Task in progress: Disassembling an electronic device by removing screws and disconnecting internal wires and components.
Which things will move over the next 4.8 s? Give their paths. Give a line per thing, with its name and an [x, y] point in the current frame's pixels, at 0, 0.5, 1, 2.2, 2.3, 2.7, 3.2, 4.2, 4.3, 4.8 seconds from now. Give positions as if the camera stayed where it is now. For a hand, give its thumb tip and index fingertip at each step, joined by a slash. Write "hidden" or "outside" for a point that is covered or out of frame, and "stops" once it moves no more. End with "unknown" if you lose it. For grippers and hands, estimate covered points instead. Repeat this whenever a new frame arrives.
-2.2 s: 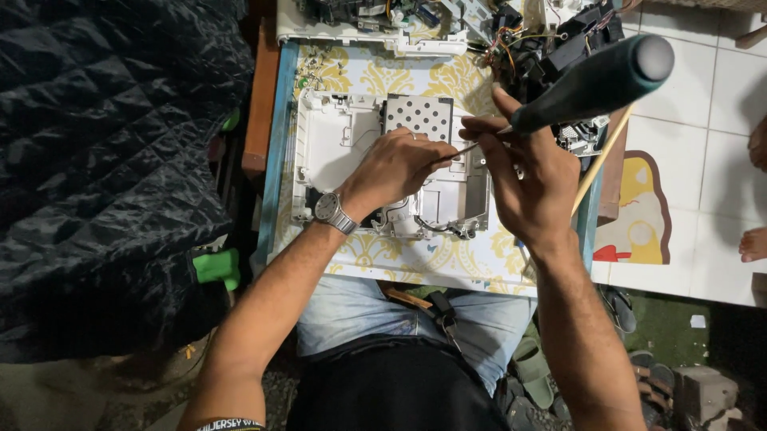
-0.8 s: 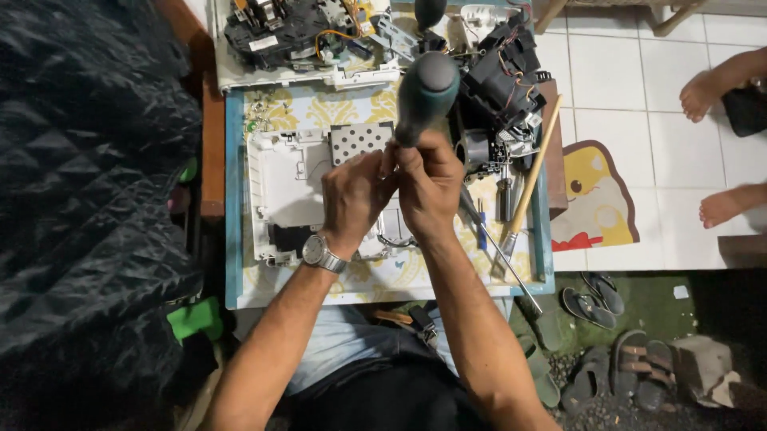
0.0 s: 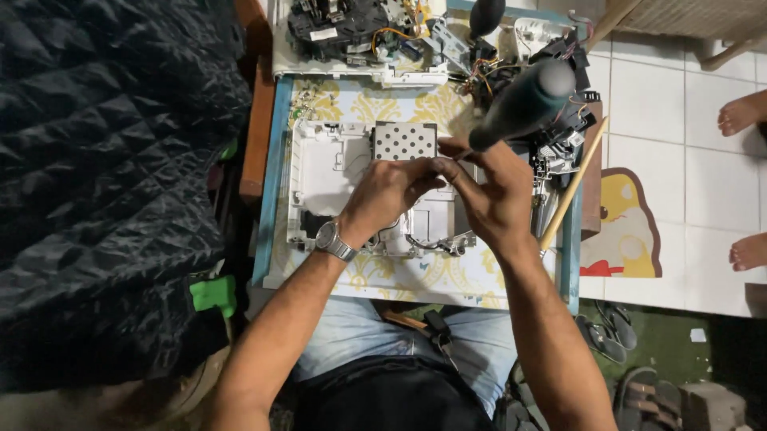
long screwdriver with teal handle: [509, 116] [563, 110] [604, 114] [614, 162] [611, 162] [607, 156] [637, 174] [490, 225] [496, 225] [541, 189]
white plastic projector casing: [357, 182] [357, 182] [357, 182] [357, 182] [357, 182] [357, 182] [357, 182] [387, 199] [391, 198] [396, 207]
left hand: [443, 180]/[440, 180] [402, 189]/[413, 183] [413, 199]/[415, 203] [369, 162]/[374, 158] [363, 157]/[370, 151] [350, 135]/[350, 131] [317, 87]/[317, 90] [409, 137]/[387, 128] [411, 137]/[387, 131] [398, 131]/[366, 144]
right hand: [438, 160]/[444, 136] [479, 162]/[482, 115] [504, 158]/[513, 112] [570, 162]/[591, 125] [570, 160]/[590, 125] [566, 157]/[583, 124] [587, 176]/[606, 145] [466, 250]/[484, 268] [469, 247]/[487, 265] [502, 213]/[519, 234]

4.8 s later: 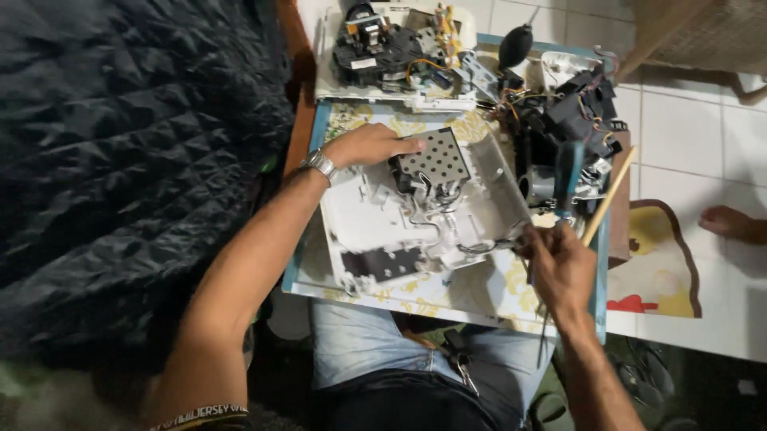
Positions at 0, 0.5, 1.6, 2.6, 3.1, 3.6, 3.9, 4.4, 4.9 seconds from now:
long screwdriver with teal handle: [564, 210] [570, 113] hidden [678, 176] [607, 134] [520, 130] [518, 128] [522, 124] [514, 121]
white plastic projector casing: [422, 213] [434, 231] [440, 219] [422, 191] [394, 172] stops
perforated metal power supply module: [431, 159] [409, 182] [404, 211] [397, 199] [389, 190] stops
left hand: [426, 149]/[395, 161] [394, 179]/[397, 176] [408, 223]/[391, 215] [409, 215]/[409, 206] [379, 230]/[400, 230] [411, 239]/[414, 241] [415, 232]/[397, 229] stops
right hand: [524, 231]/[541, 252] [541, 151]/[549, 164] [626, 46]/[627, 86] [732, 175]/[661, 175] [646, 139]/[592, 105] [526, 151]/[481, 143] [522, 152]/[478, 144] [526, 145]/[484, 138] [519, 141]/[480, 136]

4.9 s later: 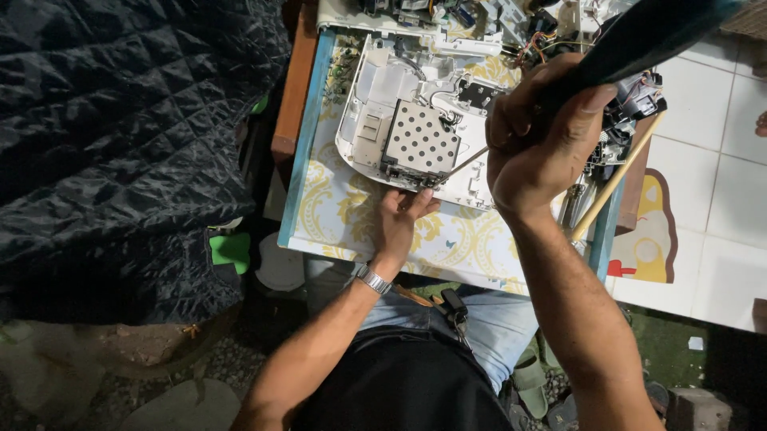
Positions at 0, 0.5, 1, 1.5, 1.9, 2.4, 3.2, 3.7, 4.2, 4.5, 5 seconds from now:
long screwdriver with teal handle: [593, 69] [599, 71] [532, 65] [517, 61] [508, 57] [507, 57] [460, 111] [481, 155] [492, 180] [507, 159] [576, 185]
left hand: [427, 192]/[401, 188] [428, 193]/[399, 188] [426, 193]/[402, 187] [428, 190]/[417, 195] [417, 192]/[416, 200] [418, 199]/[425, 200] [423, 195]/[430, 199] [411, 198]/[415, 197] [455, 197]/[439, 199] [444, 196]/[455, 192] [410, 202]/[414, 190]
right hand: [600, 96]/[539, 86] [598, 99]/[543, 89] [496, 108]/[489, 82] [524, 103]/[480, 65] [513, 91]/[470, 69] [510, 79]/[476, 57] [469, 129]/[436, 124] [470, 158]/[445, 155] [433, 205]/[441, 187] [448, 190]/[447, 175] [498, 198]/[503, 150]

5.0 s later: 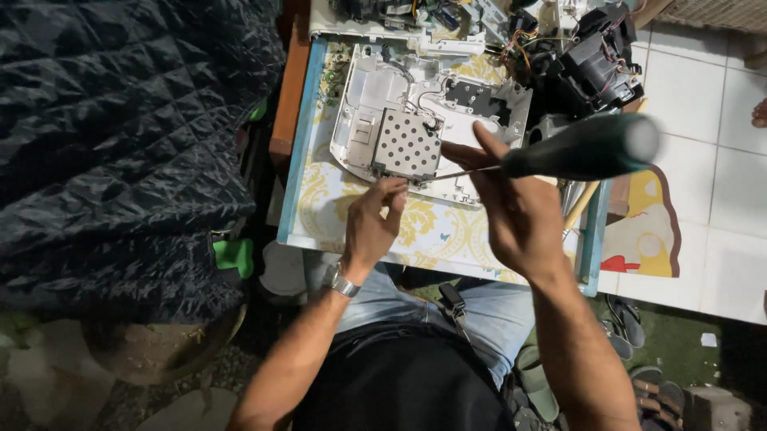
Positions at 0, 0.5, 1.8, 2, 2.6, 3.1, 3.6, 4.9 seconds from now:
long screwdriver with teal handle: [545, 156] [613, 186] [626, 213] [616, 210] [495, 141] [450, 117] [440, 106] [396, 99]
left hand: [402, 193]/[405, 182] [423, 191]/[414, 182] [313, 83]/[320, 95] [307, 79]/[310, 86] [389, 181]/[402, 166] [378, 175]/[391, 171] [377, 172]/[388, 168] [384, 168]/[392, 160]
right hand: [476, 175]/[476, 126] [527, 196]/[536, 153] [578, 209]/[602, 174] [565, 206]/[586, 172] [429, 161]/[416, 155] [398, 149]/[393, 141] [395, 143]/[388, 134] [417, 101]/[366, 105]

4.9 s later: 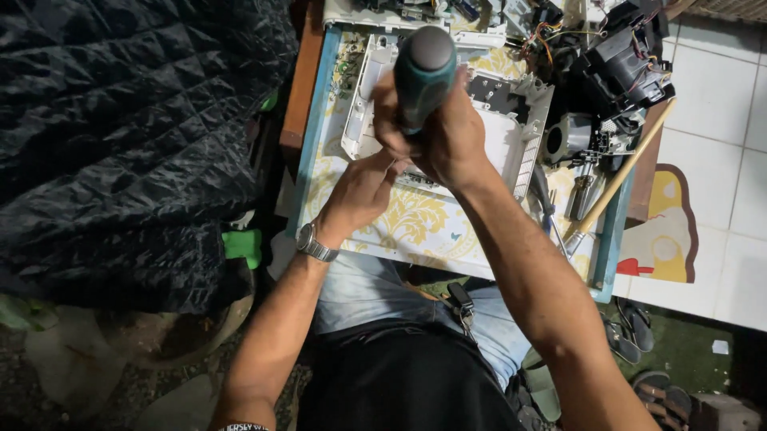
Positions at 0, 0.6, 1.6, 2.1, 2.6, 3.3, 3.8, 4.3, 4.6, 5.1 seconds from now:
long screwdriver with teal handle: [418, 98] [377, 105] [526, 79] [612, 113] [613, 141] [579, 150] [638, 187] [620, 175] stops
perforated metal power supply module: [404, 136] [404, 136] [404, 136] [404, 136] [404, 136] [465, 138] [446, 138] [431, 136] [427, 136] [423, 136]
left hand: [399, 166]/[406, 158] [405, 168]/[393, 164] [399, 183]/[392, 177] [341, 123]/[328, 134] [322, 74]/[328, 68] [454, 188]/[412, 122] [444, 187]/[400, 127] [440, 184]/[391, 124] [448, 183]/[386, 122] [448, 169]/[388, 115]
right hand: [441, 102]/[385, 103] [385, 151]/[377, 140] [444, 142]/[436, 92] [526, 157]/[538, 114] [538, 175]/[550, 136] [550, 190]/[560, 180] [618, 212]/[621, 201] [589, 204]/[612, 195] [590, 208]/[622, 198] [515, 184]/[532, 176]

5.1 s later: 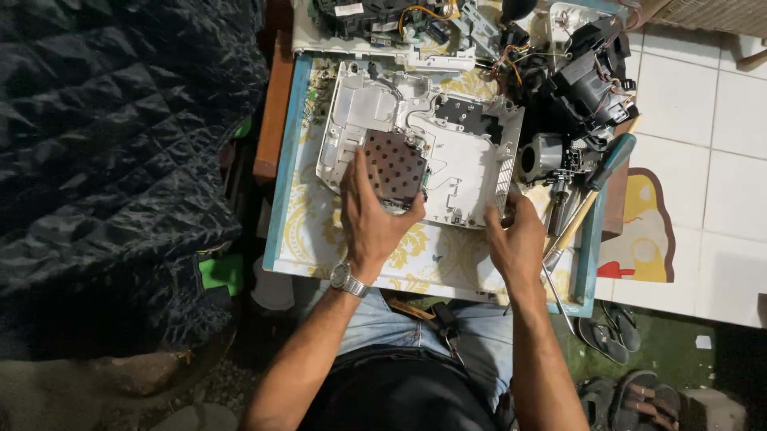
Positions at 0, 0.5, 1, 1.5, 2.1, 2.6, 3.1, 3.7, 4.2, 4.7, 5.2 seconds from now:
white plastic projector casing: [424, 144] [424, 144] [424, 144] [424, 144] [424, 144] [419, 145] [413, 140] [428, 116] [427, 117] [409, 144] [385, 181]
perforated metal power supply module: [394, 166] [379, 155] [366, 151] [392, 169] [396, 170] [396, 170] [399, 190] [448, 182] [465, 170] [486, 153] [437, 148]
left hand: [422, 196]/[359, 146] [384, 180]/[340, 144] [344, 147]/[345, 138] [424, 199]/[365, 157] [347, 179]/[304, 145] [336, 121]/[332, 125] [308, 161]/[313, 155] [367, 195]/[353, 196] [397, 230]/[386, 207] [446, 288]/[435, 256] [337, 224]/[344, 205]
right hand: [491, 205]/[508, 195] [494, 208]/[505, 197] [492, 211]/[511, 194] [433, 208]/[460, 176] [414, 185]/[444, 165] [482, 215]/[508, 200] [526, 190]/[539, 162] [578, 100]/[570, 72] [445, 254]/[467, 217] [491, 239]/[509, 223] [508, 199]/[476, 160]

